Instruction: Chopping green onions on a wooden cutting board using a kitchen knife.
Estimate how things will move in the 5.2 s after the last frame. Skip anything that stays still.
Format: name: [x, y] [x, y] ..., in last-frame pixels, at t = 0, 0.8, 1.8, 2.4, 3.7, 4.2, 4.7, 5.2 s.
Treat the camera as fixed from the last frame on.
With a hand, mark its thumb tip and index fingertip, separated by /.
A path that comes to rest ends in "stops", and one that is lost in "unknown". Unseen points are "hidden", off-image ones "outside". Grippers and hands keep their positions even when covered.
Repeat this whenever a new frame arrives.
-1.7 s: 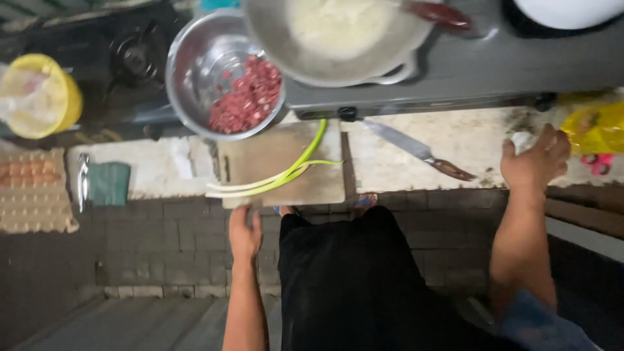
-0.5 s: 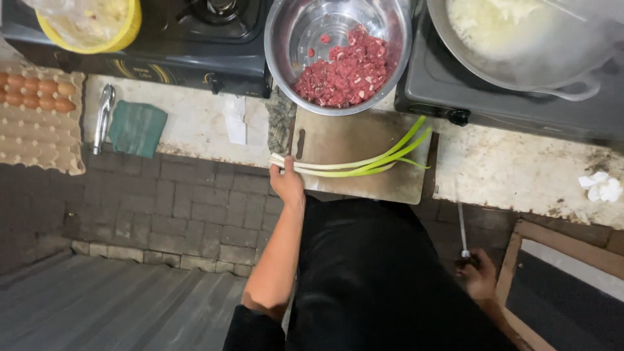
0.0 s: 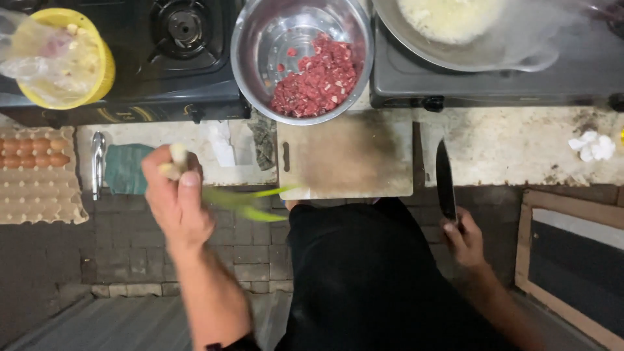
bunch of green onions: [222, 197] [296, 166] [295, 193] [300, 174] stops
kitchen knife with brown handle: [448, 195] [411, 181] [385, 178] [375, 162] [372, 159] [369, 158] stops
left hand: [182, 173]/[183, 155] [367, 168]/[366, 156] [370, 176]/[371, 174] [374, 177]/[375, 179] [375, 183]/[377, 182] [371, 184]/[375, 183] [372, 185]/[373, 183] [366, 189]/[371, 184]
right hand: [448, 226]/[447, 211] [421, 218]/[424, 192] [408, 214]/[401, 192] [398, 200]/[391, 173] [391, 196]/[386, 172] [390, 192]/[383, 167] stops

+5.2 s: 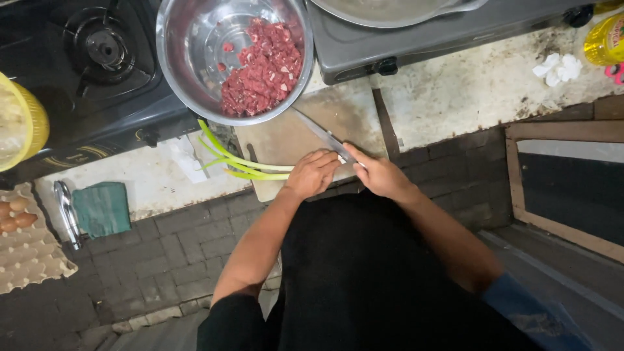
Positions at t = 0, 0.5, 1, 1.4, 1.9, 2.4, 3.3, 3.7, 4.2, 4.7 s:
kitchen knife with brown handle: [330, 140] [323, 139] [321, 141] [319, 142] [318, 144] [317, 147] [312, 146] stops
left hand: [337, 170]/[341, 164] [333, 170]/[340, 164] [332, 169]/[336, 165] [331, 167]/[333, 166] [333, 167]/[334, 166] [331, 171]/[332, 167] [325, 172]/[328, 169] [324, 173]/[326, 169] [317, 176]/[323, 171] [317, 172]/[322, 171]
right hand: [359, 168]/[347, 145] [352, 169]/[340, 148] [352, 172]/[339, 148] [349, 175]/[336, 152] [342, 173]/[331, 154] [346, 177]/[332, 155] [341, 178]/[327, 155] [338, 181]/[327, 159] [333, 175]/[321, 155] [331, 179]/[320, 159]

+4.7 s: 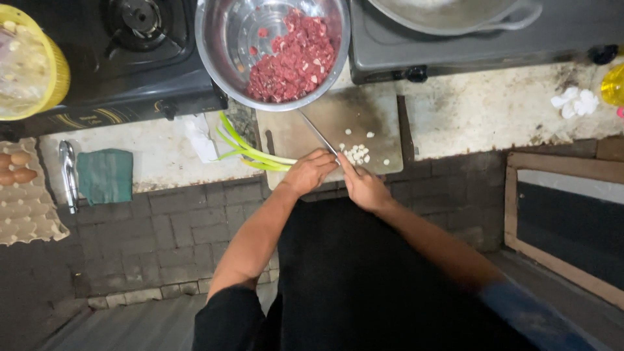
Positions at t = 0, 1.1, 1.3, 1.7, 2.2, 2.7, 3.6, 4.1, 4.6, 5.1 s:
bunch of green onions: [272, 163] [269, 164] [268, 162] [264, 164] [259, 169] [261, 172] [260, 176] [264, 179] [266, 176] [285, 166]
kitchen knife with brown handle: [328, 143] [319, 141] [321, 140] [324, 140] [319, 138] [317, 141] [311, 143] [312, 148] [337, 147] [339, 140]
left hand: [333, 168]/[338, 167] [331, 169]/[334, 167] [331, 171]/[333, 167] [326, 170]/[334, 163] [310, 190]/[331, 162] [315, 179]/[329, 163] [321, 166]/[325, 164] [321, 174]/[326, 170] [324, 166]/[324, 163] [344, 163]/[347, 158]
right hand: [347, 177]/[338, 155] [340, 172]/[330, 151] [344, 178]/[334, 154] [345, 175]/[336, 152] [342, 172]/[334, 148] [342, 177]/[331, 150] [335, 174]/[322, 152] [337, 178]/[324, 155] [364, 171]/[352, 153] [369, 170]/[355, 148]

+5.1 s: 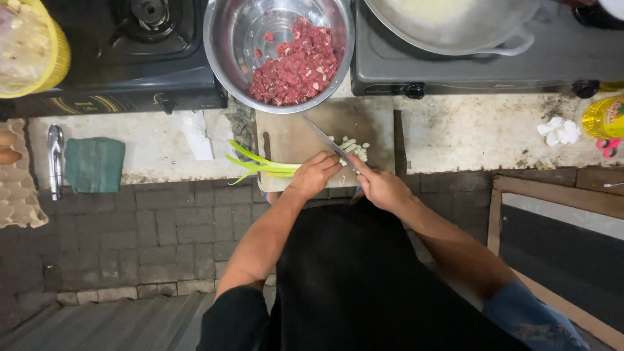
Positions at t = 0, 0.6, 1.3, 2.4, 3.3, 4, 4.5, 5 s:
right hand: [362, 179]/[350, 156] [360, 183]/[350, 160] [349, 175]/[340, 154] [346, 181]/[338, 157] [350, 187]/[341, 157] [344, 182]/[338, 157] [345, 183]/[337, 158] [349, 192]/[340, 162]

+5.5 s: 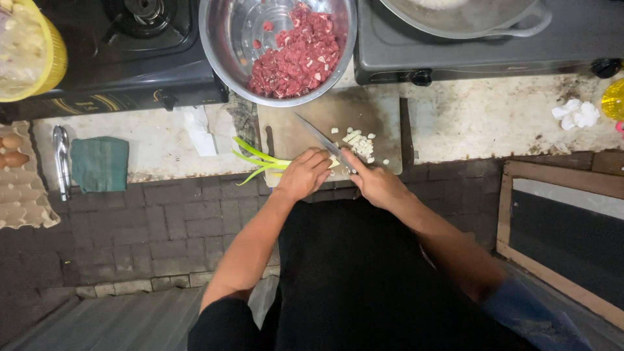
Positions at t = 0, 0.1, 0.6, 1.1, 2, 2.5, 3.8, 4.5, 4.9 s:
bunch of green onions: [278, 164] [278, 164] [280, 164] [276, 158] [288, 158] [288, 155] [288, 156] [285, 160] [284, 159]
left hand: [334, 169]/[331, 163] [332, 167]/[331, 164] [334, 169]/[334, 166] [326, 163]/[327, 159] [340, 165]/[343, 161] [341, 163]/[344, 159] [337, 166]/[336, 160] [332, 167]/[329, 167] [332, 166]/[330, 165]
right hand: [352, 178]/[343, 151] [355, 184]/[346, 154] [347, 179]/[339, 151] [366, 167]/[355, 142] [353, 173]/[344, 148] [352, 174]/[342, 146] [348, 176]/[340, 146] [347, 188]/[339, 155] [340, 181]/[333, 146]

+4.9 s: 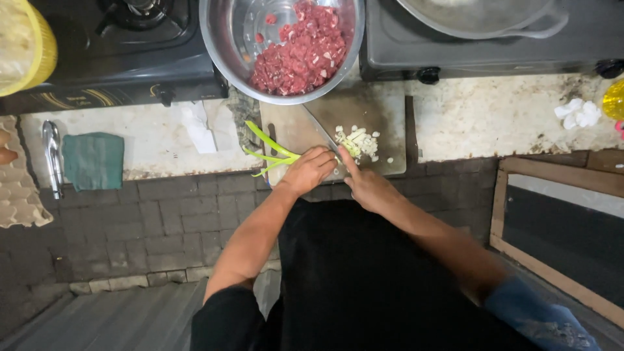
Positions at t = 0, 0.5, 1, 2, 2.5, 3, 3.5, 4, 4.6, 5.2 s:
bunch of green onions: [288, 158] [287, 158] [281, 157] [286, 163] [285, 164] [285, 163] [279, 163] [281, 165] [279, 165] [274, 163]
kitchen knife with brown handle: [330, 139] [327, 142] [327, 142] [323, 139] [323, 143] [319, 143] [319, 147] [315, 143] [315, 146] [311, 149]
left hand: [337, 166]/[335, 164] [335, 169]/[335, 165] [328, 169]/[326, 165] [330, 172]/[331, 170] [330, 175]/[331, 172] [330, 175]/[331, 173] [321, 173]/[320, 169] [323, 170]/[321, 170] [323, 171]/[323, 168] [313, 172]/[311, 171]
right hand: [346, 181]/[340, 146] [344, 188]/[339, 155] [343, 180]/[337, 146] [340, 177]/[332, 143] [341, 188]/[335, 153] [336, 187]/[329, 155] [336, 189]/[332, 154] [328, 189]/[323, 153] [327, 193]/[323, 161] [329, 196]/[326, 163]

